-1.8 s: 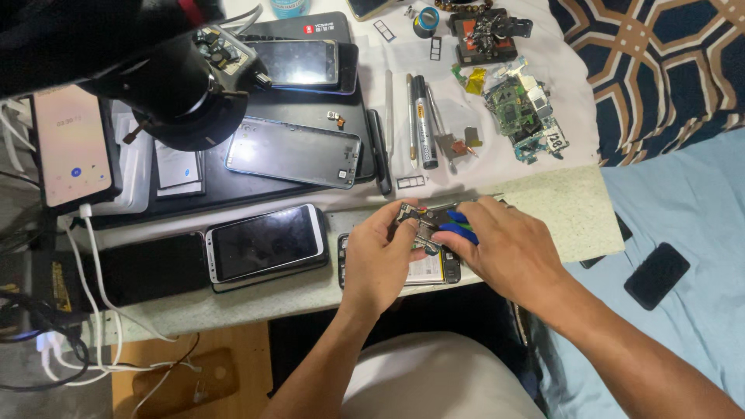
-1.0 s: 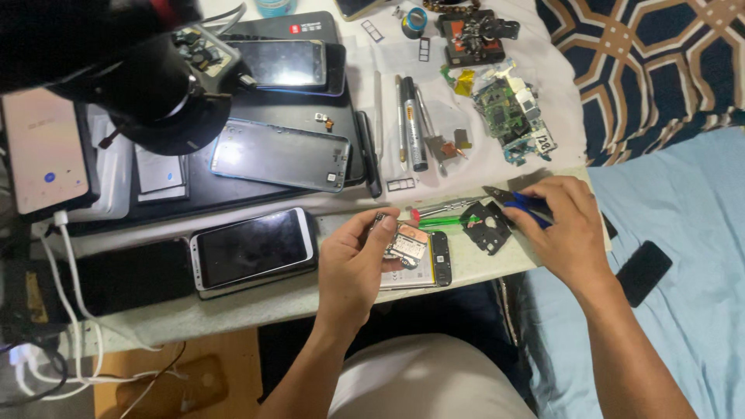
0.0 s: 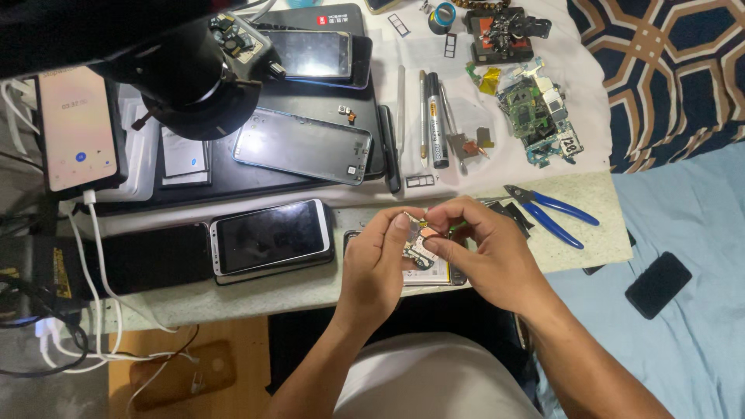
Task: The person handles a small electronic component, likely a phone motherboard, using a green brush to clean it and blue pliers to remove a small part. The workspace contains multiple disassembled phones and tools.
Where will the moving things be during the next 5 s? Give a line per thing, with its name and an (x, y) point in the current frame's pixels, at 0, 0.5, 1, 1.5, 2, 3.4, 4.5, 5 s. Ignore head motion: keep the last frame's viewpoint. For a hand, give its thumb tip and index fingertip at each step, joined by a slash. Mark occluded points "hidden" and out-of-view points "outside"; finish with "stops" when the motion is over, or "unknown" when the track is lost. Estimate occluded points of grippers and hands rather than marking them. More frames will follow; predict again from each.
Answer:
left hand: (402, 218)/(421, 216) (415, 219)/(425, 213) (416, 220)/(427, 215) (421, 227)/(428, 217) (418, 225)/(429, 219) (419, 223)/(430, 215) (414, 225)/(429, 221) (406, 226)/(426, 226)
right hand: (431, 245)/(429, 222) (434, 246)/(436, 224) (435, 242)/(440, 220) (440, 232)/(438, 223) (438, 240)/(441, 222) (436, 243)/(437, 229) (434, 238)/(439, 230) (483, 152)/(484, 151)

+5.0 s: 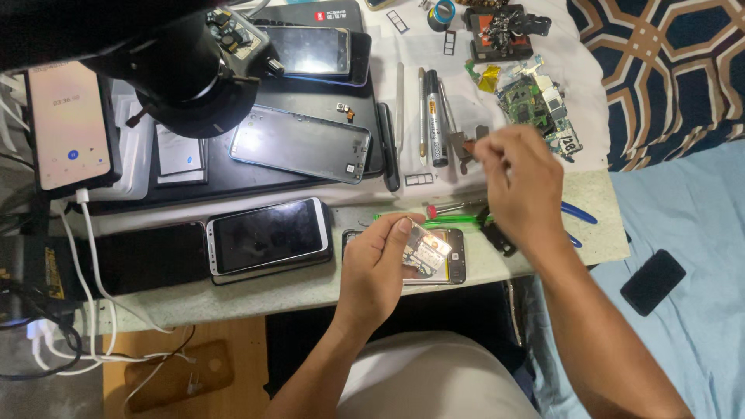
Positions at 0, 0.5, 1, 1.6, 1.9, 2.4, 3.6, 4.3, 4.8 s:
small phone motherboard: (424, 249) (388, 240) (353, 225) (370, 223) (379, 224) (385, 222) (357, 214) (361, 217) (369, 222)
black and blue magnifying loupe: (441, 14) (441, 14) (441, 14) (441, 14) (441, 14) (441, 14) (441, 14) (445, 5) (371, 251)
left hand: (406, 223)/(426, 224) (364, 217)/(388, 210) (356, 231)/(347, 195) (373, 230)/(367, 195) (383, 232)/(380, 198) (386, 235)/(383, 196) (357, 236)/(336, 190) (366, 240)/(343, 195) (376, 242)/(351, 200)
right hand: (482, 149)/(484, 148) (473, 169)/(470, 166) (457, 230)/(455, 212) (485, 244)/(458, 205) (480, 253)/(448, 217) (489, 237)/(459, 202) (463, 140)/(466, 137) (452, 25)/outside (378, 271)/(383, 228)

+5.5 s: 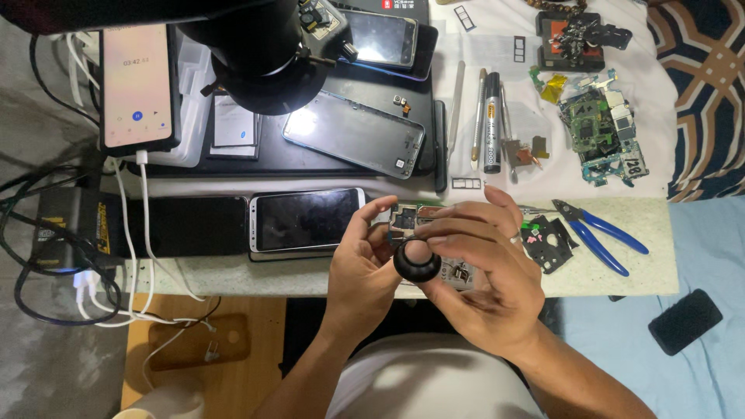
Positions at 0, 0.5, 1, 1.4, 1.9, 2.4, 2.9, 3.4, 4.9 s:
small phone motherboard: (414, 221) (414, 222) (417, 223) (417, 223) (418, 226) (425, 226) stops
black and blue magnifying loupe: (417, 260) (417, 259) (418, 259) (420, 257) (419, 264) (421, 274) (415, 277) (418, 280) (424, 271)
left hand: (420, 247)/(395, 199) (420, 249)/(395, 200) (423, 251)/(397, 201) (425, 252)/(400, 207) (423, 254)/(398, 204) (425, 254)/(405, 206) (432, 267)/(410, 207) stops
right hand: (419, 275)/(436, 247) (418, 275)/(437, 247) (418, 272)/(438, 248) (422, 273)/(439, 248) (421, 279)/(440, 251) (425, 291)/(444, 260) (415, 293)/(437, 264) (414, 297)/(441, 268) (425, 287)/(451, 258)

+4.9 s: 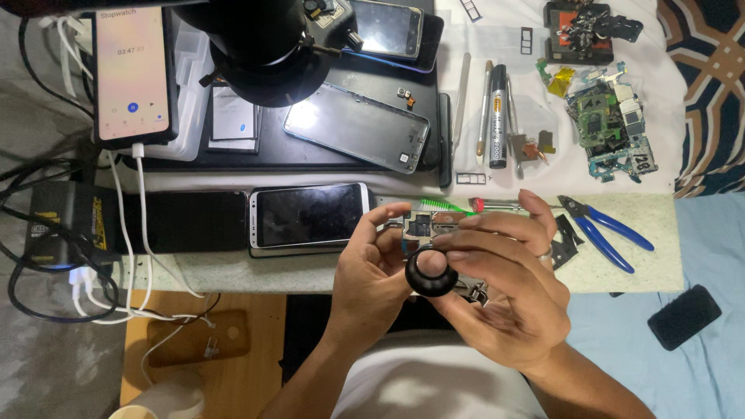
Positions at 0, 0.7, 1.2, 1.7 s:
small phone motherboard: (427, 228) (428, 226) (426, 226) (408, 232)
black and blue magnifying loupe: (431, 271) (432, 269) (438, 266) (527, 24)
left hand: (436, 259)/(410, 206) (434, 260)/(409, 206) (430, 257)/(407, 206) (406, 250)/(388, 201)
right hand: (428, 285)/(456, 256) (431, 280)/(459, 254) (438, 283)/(463, 249) (515, 38)/(539, 15)

